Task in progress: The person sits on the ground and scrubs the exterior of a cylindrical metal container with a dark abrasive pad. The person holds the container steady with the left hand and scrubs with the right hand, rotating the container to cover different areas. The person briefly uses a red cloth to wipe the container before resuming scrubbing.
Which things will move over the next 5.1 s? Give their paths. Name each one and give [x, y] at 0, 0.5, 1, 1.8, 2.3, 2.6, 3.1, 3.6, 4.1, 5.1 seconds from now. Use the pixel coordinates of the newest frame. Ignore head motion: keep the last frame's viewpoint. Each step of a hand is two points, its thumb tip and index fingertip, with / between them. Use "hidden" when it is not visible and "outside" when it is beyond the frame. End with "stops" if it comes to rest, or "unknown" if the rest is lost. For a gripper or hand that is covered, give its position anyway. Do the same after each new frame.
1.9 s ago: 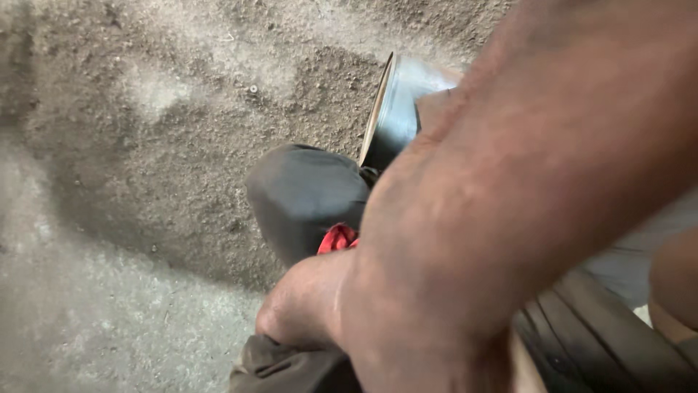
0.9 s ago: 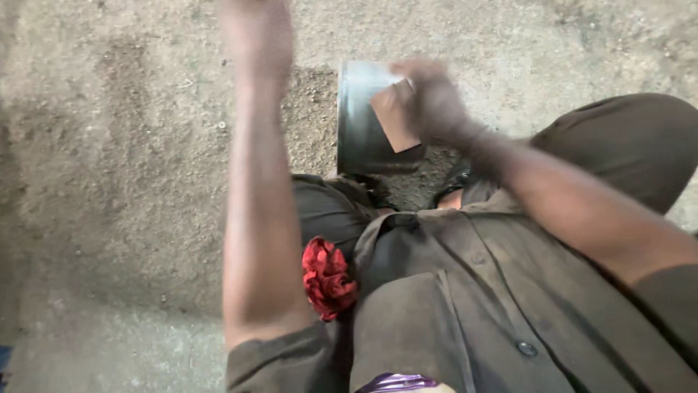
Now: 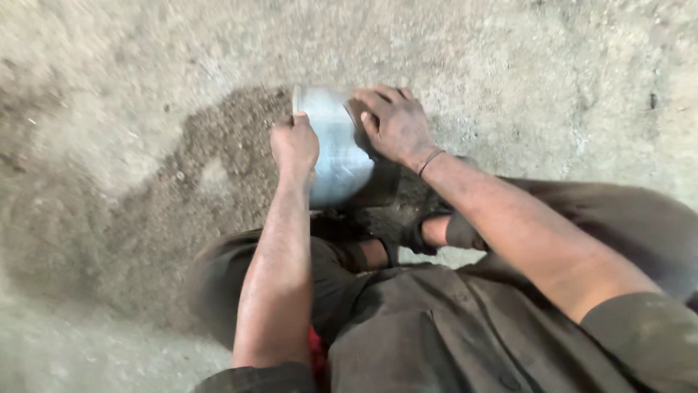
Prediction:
cylindrical metal container: [346, 147] [359, 145] [366, 160] [371, 121] [370, 122] [375, 125] [375, 134] [375, 125] [374, 130] [389, 143]
dark abrasive pad: [369, 123] [392, 128] [411, 171] [409, 129] [402, 139] [398, 79] [401, 85] [412, 77] [411, 108] [413, 143]
left hand: [301, 111]/[304, 120] [331, 96]/[324, 100] [319, 128]/[324, 135] [318, 100]/[319, 115] [326, 92]/[325, 109] [324, 88]/[321, 101] [321, 98]/[316, 111] [322, 96]/[320, 112] [325, 94]/[322, 110] [361, 91]/[358, 105]
right hand: [367, 117]/[360, 94] [382, 107]/[387, 92] [393, 156]/[397, 130] [385, 154]/[383, 123] [375, 183]/[395, 129] [362, 111]/[381, 71] [357, 92]/[382, 57] [360, 93]/[389, 55] [363, 138]/[391, 88] [389, 146]/[419, 95]

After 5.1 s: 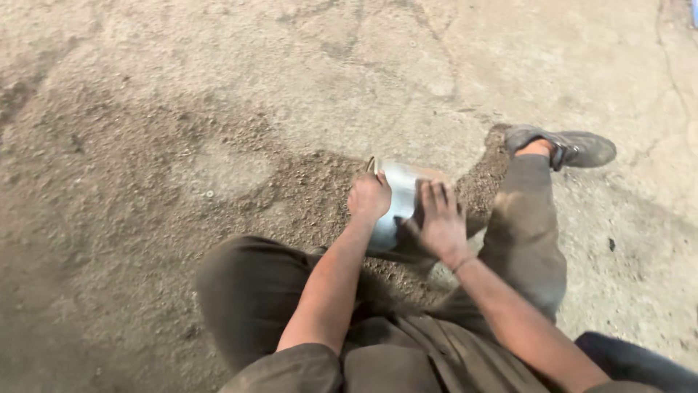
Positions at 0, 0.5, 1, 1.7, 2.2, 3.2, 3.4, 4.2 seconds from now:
cylindrical metal container: [407, 211] [378, 211] [420, 214] [382, 206] [377, 207] [371, 209] [373, 206] [371, 201]
dark abrasive pad: [433, 205] [405, 228] [461, 232] [422, 190] [414, 184] [403, 193] [407, 204] [391, 198]
left hand: [381, 174]/[376, 184] [346, 175]/[341, 183] [354, 179]/[352, 183] [351, 161]/[346, 168] [346, 163]/[340, 173] [340, 164]/[337, 176] [342, 161]/[336, 172] [337, 164]/[341, 167]
right hand: [400, 219]/[427, 183] [380, 252]/[397, 209] [417, 253]/[445, 204] [390, 197]/[419, 167] [381, 190]/[407, 161] [368, 204]/[397, 174] [379, 222]/[402, 185] [357, 217]/[384, 179]

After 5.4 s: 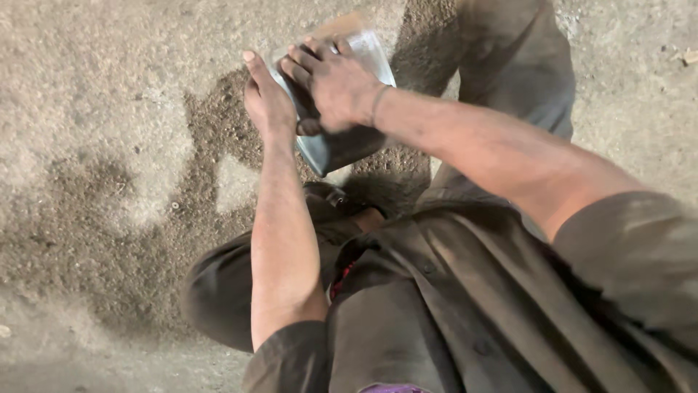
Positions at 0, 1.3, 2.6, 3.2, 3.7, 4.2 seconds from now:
cylindrical metal container: [330, 95] [340, 105] [348, 102] [342, 101] [352, 95] [345, 95]
dark abrasive pad: [311, 81] [373, 105] [363, 106] [383, 114] [393, 111] [395, 100]
left hand: [243, 55]/[277, 73] [264, 55]/[274, 77] [279, 57]/[282, 79] [273, 61]/[285, 86] [283, 53]/[289, 78] [274, 53]/[283, 74]
right hand: [301, 132]/[288, 56] [357, 122]/[344, 90] [346, 164]/[340, 93] [364, 179]/[351, 111] [361, 172]/[361, 102] [367, 171]/[365, 96]

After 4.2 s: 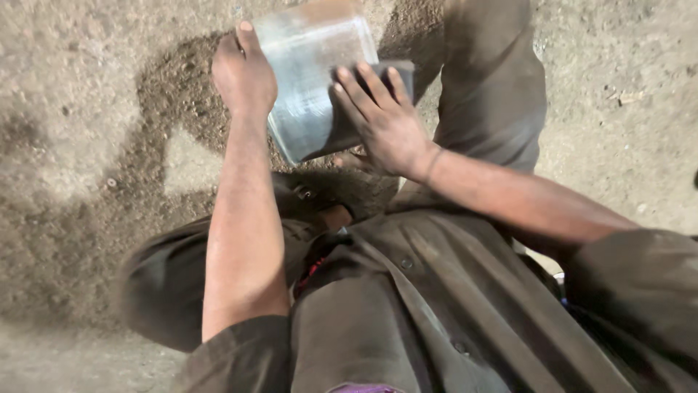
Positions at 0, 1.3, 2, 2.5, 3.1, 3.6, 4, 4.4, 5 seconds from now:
dark abrasive pad: [371, 93] [362, 79] [358, 66] [360, 65] [359, 36] [359, 37] [365, 50] [379, 93] [353, 45]
left hand: [242, 23]/[251, 49] [240, 29]/[247, 57] [244, 31]/[250, 62] [246, 34]/[252, 62] [253, 36]/[248, 61] [250, 41]/[253, 63] [252, 32]/[254, 57] [252, 30]/[253, 57] [248, 28]/[253, 56]
right hand: [336, 164]/[340, 84] [337, 134]/[334, 68] [321, 122]/[327, 43] [319, 121]/[330, 43] [312, 87]/[334, 16] [316, 78]/[334, 17] [320, 92]/[341, 26] [340, 129]/[354, 62] [316, 82]/[336, 18]

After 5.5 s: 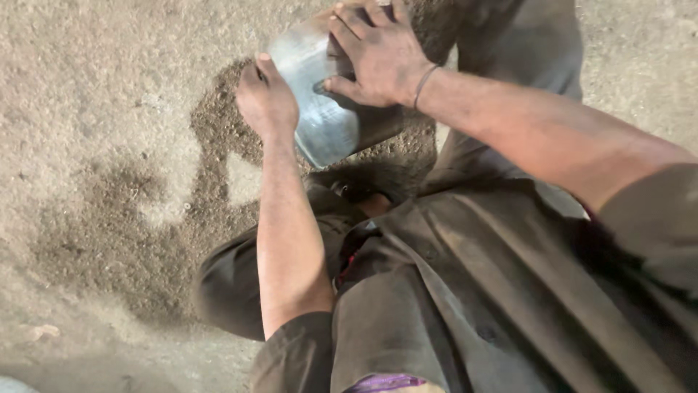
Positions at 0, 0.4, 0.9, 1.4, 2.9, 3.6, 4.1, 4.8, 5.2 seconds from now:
dark abrasive pad: [361, 37] [371, 56] [369, 42] [364, 55] [350, 49] [390, 100] [391, 97] [362, 20] [393, 72]
right hand: [331, 92]/[339, 23] [339, 109]/[343, 38] [336, 101]/[339, 25] [336, 114]/[335, 43] [320, 112]/[326, 37] [365, 161]/[358, 87] [368, 158]/[362, 83] [334, 75]/[342, 6] [369, 121]/[371, 51]

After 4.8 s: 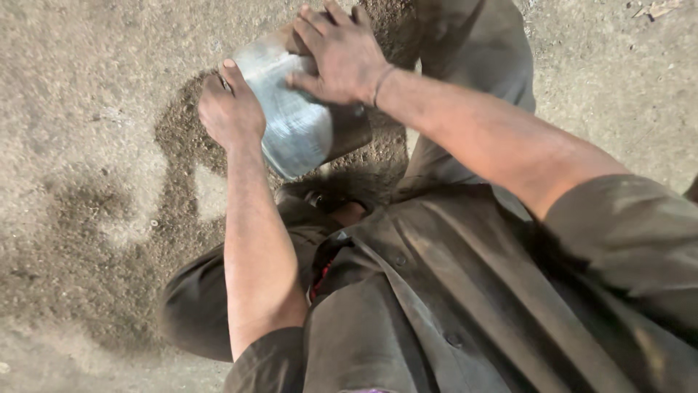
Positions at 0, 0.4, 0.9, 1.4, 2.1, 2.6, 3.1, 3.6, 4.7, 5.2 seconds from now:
dark abrasive pad: [323, 36] [355, 87] [348, 76] [339, 72] [347, 85] [345, 95] [342, 102] [346, 105] [347, 107] [338, 104]
left hand: [224, 60]/[233, 88] [229, 58]/[234, 86] [228, 54]/[218, 72] [226, 60]/[235, 88] [233, 57]/[232, 76] [232, 57]/[236, 82] [227, 54]/[233, 83] [223, 54]/[236, 84] [227, 58]/[244, 82] [223, 56]/[236, 84]
right hand: [296, 90]/[303, 22] [333, 135]/[332, 66] [317, 122]/[320, 53] [315, 121]/[315, 49] [329, 139]/[326, 68] [325, 145]/[321, 75] [330, 150]/[320, 80] [326, 154]/[320, 83] [334, 159]/[325, 89] [321, 156]/[317, 82]

